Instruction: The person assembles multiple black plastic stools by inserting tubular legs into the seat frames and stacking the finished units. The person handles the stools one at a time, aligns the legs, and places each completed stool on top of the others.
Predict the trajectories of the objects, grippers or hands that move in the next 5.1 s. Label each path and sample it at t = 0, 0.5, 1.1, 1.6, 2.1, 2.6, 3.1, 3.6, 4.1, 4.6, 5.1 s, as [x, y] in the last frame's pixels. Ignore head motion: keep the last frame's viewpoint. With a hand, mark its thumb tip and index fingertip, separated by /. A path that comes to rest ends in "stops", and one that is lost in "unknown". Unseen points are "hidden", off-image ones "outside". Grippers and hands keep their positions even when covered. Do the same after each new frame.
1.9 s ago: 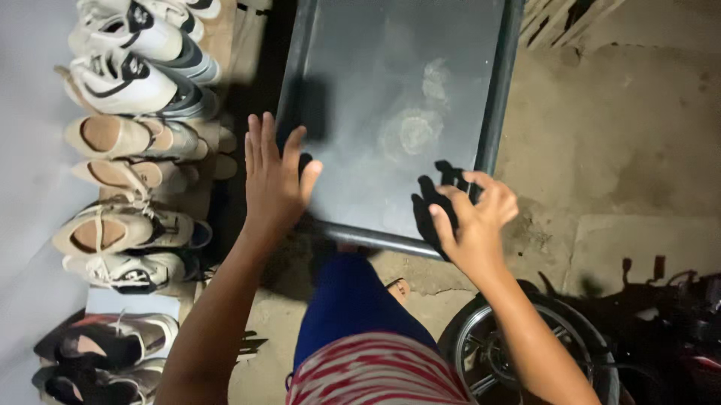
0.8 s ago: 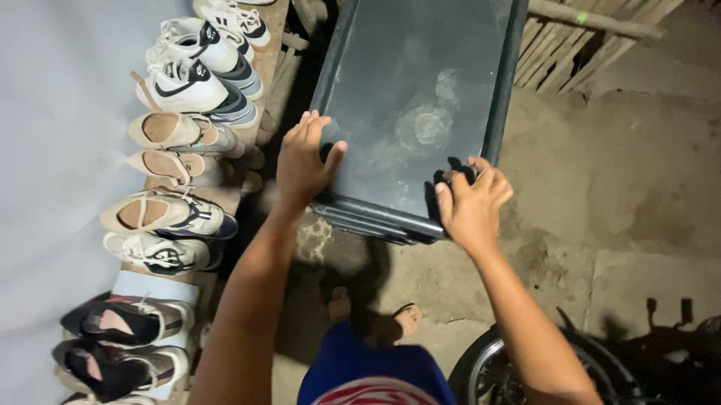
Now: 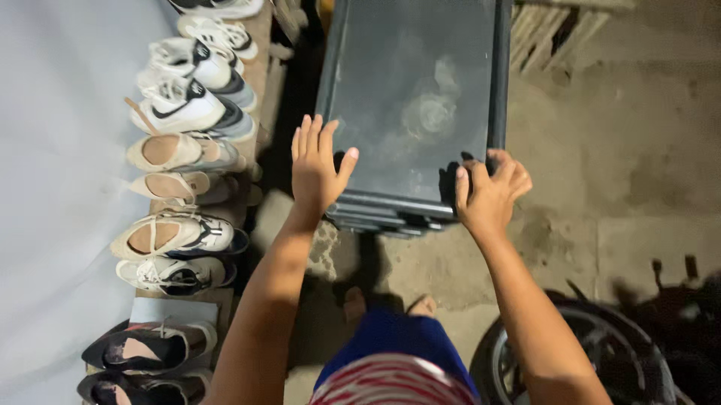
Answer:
black plastic stack of tray-top stools: [415, 88] [406, 83] [414, 88] [418, 107] [413, 88] [394, 89] [397, 84] [385, 90] [392, 132] [379, 168] [371, 175]
left hand: [353, 151]/[334, 123] [345, 143]/[328, 118] [453, 163]/[446, 133] [384, 101]/[361, 68] [354, 84]/[332, 39] outside outside outside [252, 195]/[266, 197] [288, 242]/[268, 224] [283, 237]/[267, 227]
right hand: [462, 171]/[465, 167] [493, 162]/[494, 158] [490, 145]/[496, 138] [490, 120]/[499, 106] [472, 119]/[486, 103] [475, 0]/outside outside [468, 89]/[493, 62] [467, 244]/[491, 224] [458, 251]/[477, 227] [451, 252]/[468, 231]

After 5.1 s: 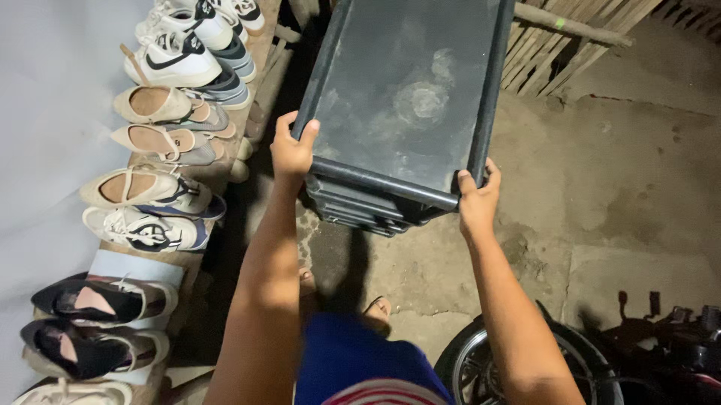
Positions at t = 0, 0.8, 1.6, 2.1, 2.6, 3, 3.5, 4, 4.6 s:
black plastic stack of tray-top stools: [408, 79] [409, 61] [419, 68] [415, 64] [418, 67] [422, 71] [411, 89] [414, 85] [419, 97]
left hand: [315, 122]/[300, 114] [326, 115]/[306, 102] [333, 121]/[314, 108] [330, 116]/[312, 105] [327, 119]/[312, 109] [288, 140]/[301, 129] [301, 176]/[305, 168] [306, 177]/[301, 158] [297, 182]/[295, 183]
right hand: [464, 172]/[482, 159] [469, 159]/[484, 150] [476, 159]/[488, 151] [475, 152]/[487, 144] [501, 184]/[499, 183] [369, 221]/[370, 218] [273, 187]/[284, 184] [288, 187]/[293, 190] [288, 191]/[296, 190]

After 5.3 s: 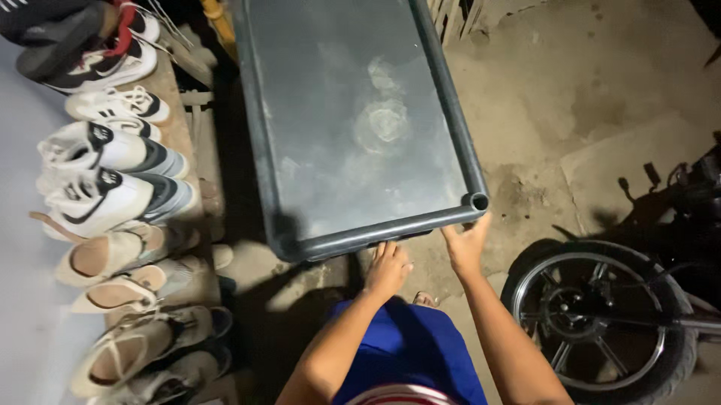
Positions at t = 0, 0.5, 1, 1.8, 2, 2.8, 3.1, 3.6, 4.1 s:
black plastic stack of tray-top stools: [351, 113] [342, 93] [339, 98] [339, 89] [335, 86] [333, 85] [329, 93] [337, 94] [342, 103]
left hand: [411, 269]/[403, 254] [433, 232]/[431, 223] [438, 227]/[431, 214] [431, 229]/[431, 219] [429, 226]/[427, 216] [429, 225]/[426, 220] [427, 230]/[419, 219] [426, 239]/[424, 217] [438, 249]/[429, 245]
right hand: [442, 222]/[466, 210] [441, 205]/[453, 198] [441, 205]/[450, 206] [432, 211]/[434, 212] [428, 210]/[429, 213] [426, 205]/[430, 212] [439, 197]/[441, 204] [432, 208]/[435, 210] [479, 221]/[475, 197]

